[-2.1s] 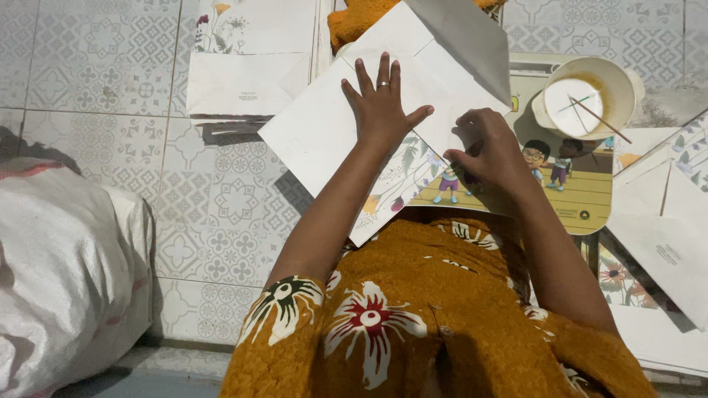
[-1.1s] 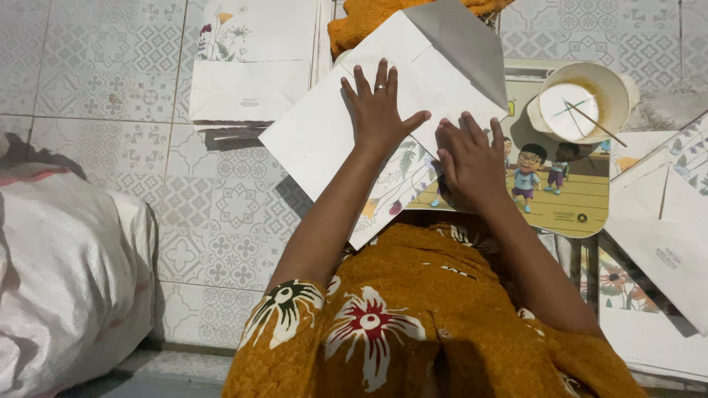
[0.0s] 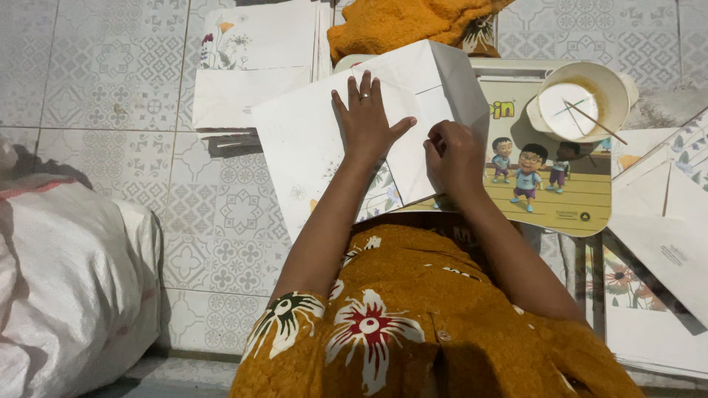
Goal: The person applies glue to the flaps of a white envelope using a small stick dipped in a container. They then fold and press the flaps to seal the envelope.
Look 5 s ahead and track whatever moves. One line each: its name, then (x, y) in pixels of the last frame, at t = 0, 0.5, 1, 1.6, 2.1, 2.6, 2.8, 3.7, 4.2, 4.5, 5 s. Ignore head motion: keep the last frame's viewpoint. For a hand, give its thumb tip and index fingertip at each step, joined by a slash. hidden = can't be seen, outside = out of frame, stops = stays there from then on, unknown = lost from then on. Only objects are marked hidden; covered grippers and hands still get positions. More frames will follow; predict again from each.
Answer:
thin wooden glue stick: (596, 123) (596, 123) (596, 123) (596, 123) (596, 123) (595, 109) (596, 104) (622, 108) (626, 106) (616, 108) (525, 147)
left hand: (416, 119)/(373, 78) (378, 117)/(373, 78) (407, 125)/(369, 79) (404, 142)/(412, 108) (481, 192)/(487, 153) (458, 175)/(481, 144) (455, 173)/(479, 144) (455, 173)/(475, 143) (456, 172)/(474, 144) (457, 168)/(473, 140) (456, 170)/(469, 140)
right hand: (430, 142)/(433, 140) (392, 109)/(384, 85) (446, 173)/(443, 159) (466, 184)/(464, 172) (625, 156)/(664, 150) (616, 122)/(618, 114) (621, 114)/(620, 104) (678, 128)/(658, 145) (677, 128)/(657, 134) (673, 128)/(648, 135) (566, 151)/(555, 156)

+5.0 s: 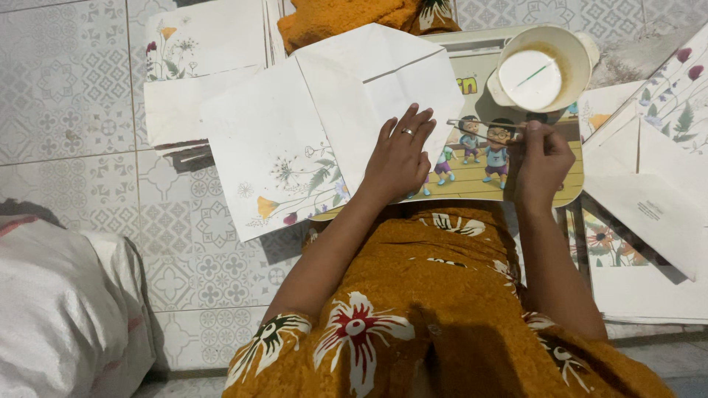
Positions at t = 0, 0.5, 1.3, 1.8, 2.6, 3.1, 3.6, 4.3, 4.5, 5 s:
thin wooden glue stick: (490, 124) (487, 128) (487, 130) (483, 147) (563, 82) (583, 69) (575, 74) (575, 77) (579, 73) (569, 79)
right hand: (531, 124)/(520, 130) (530, 129)/(525, 138) (528, 128)/(522, 136) (519, 142)/(515, 150) (611, 97)/(598, 95) (632, 94)/(616, 93) (625, 98)/(610, 98) (619, 103)/(604, 101) (625, 100)/(608, 100) (615, 103)/(599, 104)

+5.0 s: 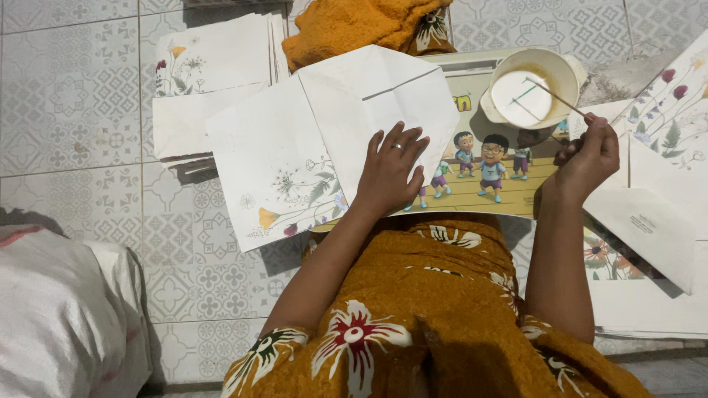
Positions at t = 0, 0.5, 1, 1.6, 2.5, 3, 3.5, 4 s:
thin wooden glue stick: (558, 97) (555, 101) (565, 94) (475, 159) (472, 165) (470, 169) (481, 144) (471, 159)
right hand: (602, 121)/(588, 121) (600, 123)/(583, 124) (609, 118)/(593, 117) (517, 157)/(508, 160) (509, 161)/(505, 170) (507, 163)/(504, 170) (518, 154)/(513, 158) (508, 156)/(507, 162)

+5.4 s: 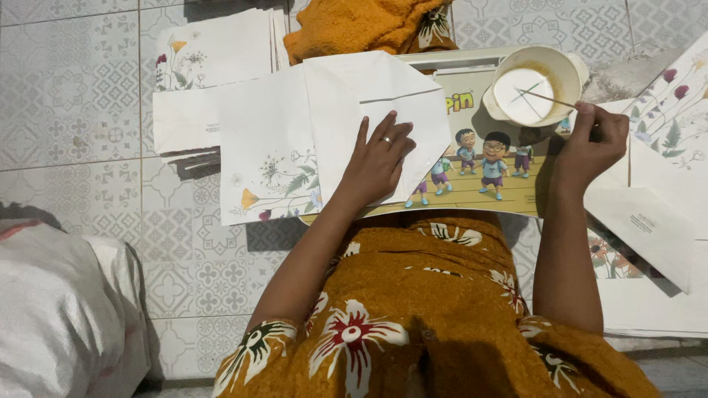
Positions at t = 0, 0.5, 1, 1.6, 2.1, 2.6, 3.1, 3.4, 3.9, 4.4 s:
thin wooden glue stick: (549, 98) (567, 91) (517, 131) (491, 136) (491, 136) (549, 100) (558, 93) (562, 88) (498, 141) (493, 135)
left hand: (401, 158)/(411, 142) (406, 165)/(423, 147) (413, 165)/(432, 141) stops
right hand: (589, 109)/(579, 105) (615, 111)/(600, 109) (558, 134)/(549, 142) (535, 138)/(523, 138) (531, 135)/(526, 136) (595, 118)/(583, 113) (606, 111)/(593, 107) (606, 108)/(592, 109) (541, 141)/(533, 143) (534, 138)/(528, 134)

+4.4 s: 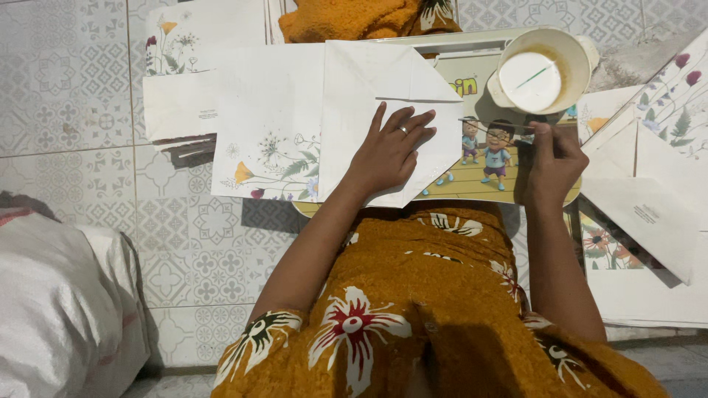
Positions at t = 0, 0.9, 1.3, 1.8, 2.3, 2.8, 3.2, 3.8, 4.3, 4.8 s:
thin wooden glue stick: (498, 123) (555, 94) (560, 82) (569, 73) (497, 138) (496, 149) (494, 152) (497, 120) (491, 139) (543, 122)
right hand: (541, 126)/(535, 122) (607, 110)/(592, 109) (606, 98)/(594, 94) (618, 92)/(603, 92) (542, 136)/(533, 136) (542, 139)/(533, 141) (539, 143)/(531, 152) (544, 122)/(537, 119) (535, 130)/(528, 134) (586, 127)/(571, 133)

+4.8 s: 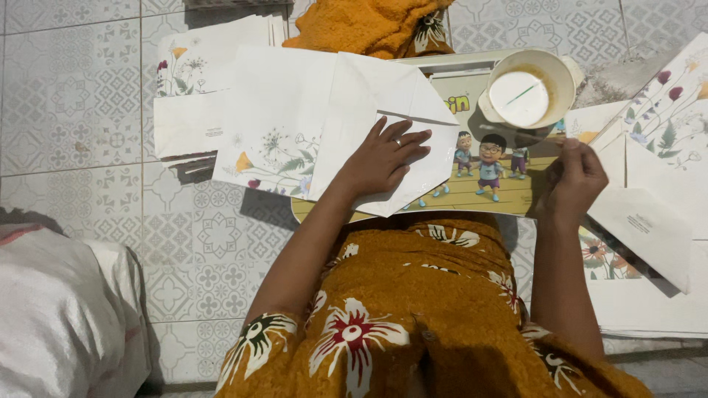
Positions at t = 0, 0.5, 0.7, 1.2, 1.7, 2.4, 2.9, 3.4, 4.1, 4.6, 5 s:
white floral paper envelope: (334, 127) (341, 102) (340, 102) (366, 94) stops
thin wooden glue stick: (531, 136) (543, 101) (543, 104) (561, 95) (504, 141) (486, 148) (519, 141) (542, 100) (532, 120) (478, 164) (481, 163)
left hand: (404, 168)/(427, 149) (396, 155)/(417, 125) (395, 158)/(417, 116) (379, 177)/(422, 139) (389, 170)/(426, 145) (388, 168)/(426, 144) (388, 168)/(425, 145) (392, 172)/(426, 145) stops
right hand: (571, 140)/(557, 146) (583, 109)/(578, 106) (581, 113)/(577, 107) (609, 113)/(594, 115) (545, 144)/(539, 145) (530, 148)/(519, 149) (556, 149)/(547, 149) (585, 112)/(577, 109) (579, 129)/(564, 132) (521, 160)/(512, 160) (520, 162)/(514, 163)

